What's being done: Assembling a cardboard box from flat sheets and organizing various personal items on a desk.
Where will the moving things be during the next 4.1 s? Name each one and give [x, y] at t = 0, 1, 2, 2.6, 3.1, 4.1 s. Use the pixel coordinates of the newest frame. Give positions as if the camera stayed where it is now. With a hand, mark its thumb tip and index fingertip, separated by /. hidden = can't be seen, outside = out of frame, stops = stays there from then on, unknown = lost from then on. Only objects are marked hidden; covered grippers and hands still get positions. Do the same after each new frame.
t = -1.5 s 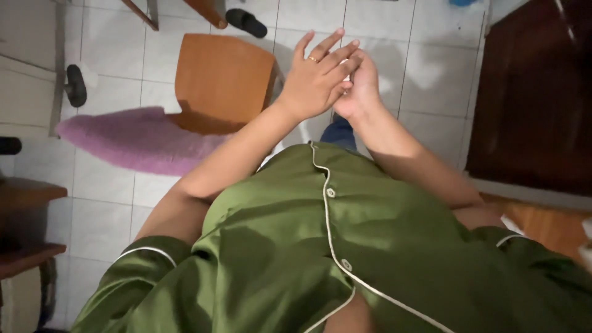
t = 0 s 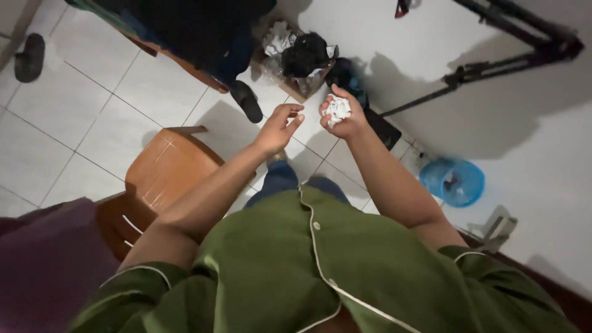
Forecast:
crumpled white paper scraps: [338, 109] [324, 41] [309, 36] [309, 36] hidden hidden
left hand: [302, 118]/[300, 108] [302, 65]/[299, 56] [301, 57]/[288, 47] [249, 157]/[247, 153] [214, 286]/[210, 274] outside
right hand: [335, 85]/[335, 97] [334, 21]/[321, 32] [318, 30]/[318, 23] [272, 108]/[268, 108] [204, 216]/[199, 216] outside

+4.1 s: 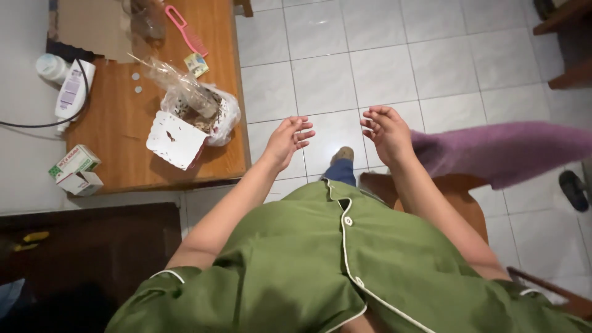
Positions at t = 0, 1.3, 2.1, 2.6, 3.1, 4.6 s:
left hand: [298, 120]/[305, 120] outside outside outside outside outside
right hand: [374, 114]/[374, 109] outside outside outside outside outside

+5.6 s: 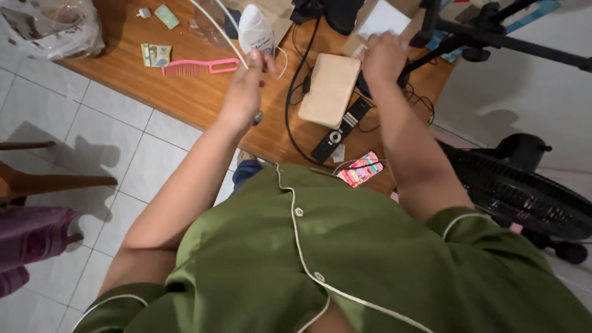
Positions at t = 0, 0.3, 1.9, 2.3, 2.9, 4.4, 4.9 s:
black charger with white cable: [248, 70] [239, 78] hidden hidden hidden [245, 110] [245, 110]
small open cardboard box: [381, 24] [377, 41] [238, 126] [256, 129] [256, 129] [253, 111] [252, 109]
left hand: [252, 52]/[271, 68] [226, 47]/[251, 65] unknown
right hand: [369, 50]/[373, 44] [367, 61]/[369, 60] [161, 117]/[190, 64] [219, 123]/[230, 57] [251, 154]/[247, 74] [268, 147]/[266, 117] [242, 130]/[246, 102]

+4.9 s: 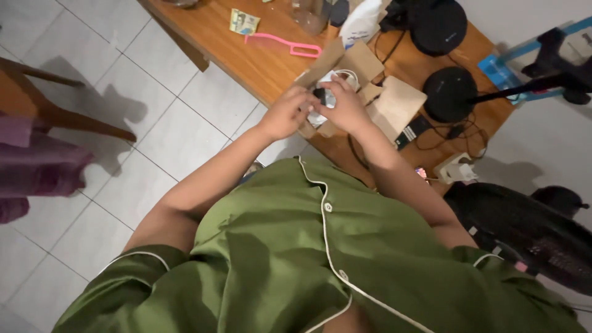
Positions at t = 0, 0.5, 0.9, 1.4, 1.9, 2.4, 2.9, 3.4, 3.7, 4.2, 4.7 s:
small open cardboard box: [337, 90] [333, 91] [333, 91] [335, 89] [381, 75] [440, 71] [452, 39] stops
white Marina lotion bottle: [362, 23] [362, 23] [362, 23] [362, 23] [362, 23] [362, 23] [362, 23] [358, 35] [366, 65] [360, 68] [350, 80]
orange talc bottle with black cap: [338, 17] [338, 17] [338, 17] [338, 17] [338, 17] [338, 17] [338, 17] [338, 12] [339, 13] [332, 30] [286, 95]
left hand: [312, 111]/[316, 103] [272, 90]/[274, 79] [304, 73]/[307, 61] [301, 99]/[299, 93] [339, 86]/[336, 86] [391, 64]/[396, 55] [338, 63]/[333, 55] [330, 39]/outside [341, 34]/outside [340, 42]/[329, 17] [292, 101]/[278, 79]
right hand: [315, 108]/[325, 83] [291, 99]/[295, 82] [378, 32]/[382, 23] [350, 95]/[373, 82] [412, 90]/[431, 80] [433, 89]/[437, 81] [407, 53]/[400, 52] [355, 47]/[372, 14] [363, 68]/[373, 53] [358, 75]/[368, 57] [345, 86]/[356, 65]

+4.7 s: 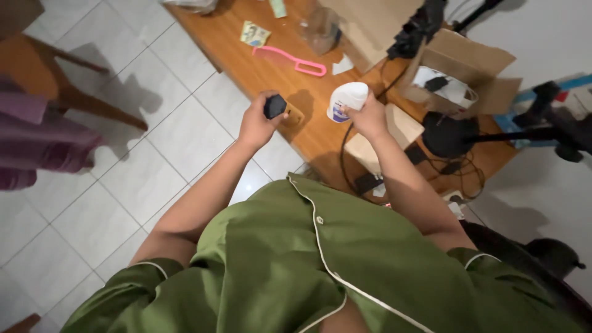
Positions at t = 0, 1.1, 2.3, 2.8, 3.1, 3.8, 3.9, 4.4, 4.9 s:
white Marina lotion bottle: [347, 102] [123, 179] outside outside outside outside outside outside outside
orange talc bottle with black cap: [280, 109] [74, 256] outside outside outside outside outside outside outside
left hand: [286, 115]/[274, 93] [99, 241]/[68, 235] outside outside outside outside outside outside outside
right hand: [341, 107]/[355, 88] [134, 183]/[131, 167] outside outside outside outside outside outside outside

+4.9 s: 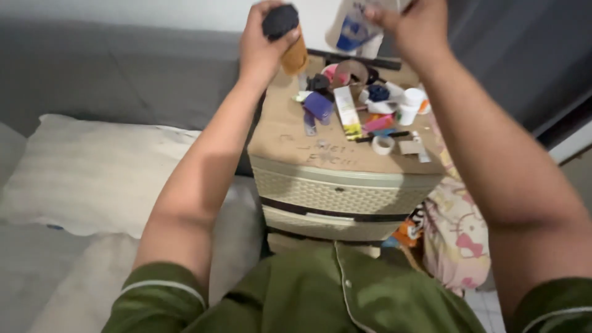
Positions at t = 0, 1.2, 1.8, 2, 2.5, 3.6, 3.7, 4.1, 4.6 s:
white Marina lotion bottle: [363, 20] [324, 25] [328, 27] [328, 25] [330, 26] [319, 20] [319, 20] [319, 20] hidden
orange talc bottle with black cap: [288, 39] [301, 37] [304, 32] [302, 36] [305, 38] [296, 36] [296, 36] [296, 36] hidden
left hand: [298, 31]/[278, 5] [306, 56]/[290, 32] [308, 49]/[290, 25] [314, 52]/[290, 26] [315, 55]/[292, 32] [320, 67]/[322, 52] [330, 80]/[332, 62] [415, 167]/[416, 146] outside
right hand: [369, 10]/outside [321, 23]/[331, 4] [318, 35]/[352, 14] [316, 42]/[348, 21] [318, 48]/[352, 22] [325, 76]/[330, 59] [336, 83]/[341, 67] [420, 174]/[421, 154] outside

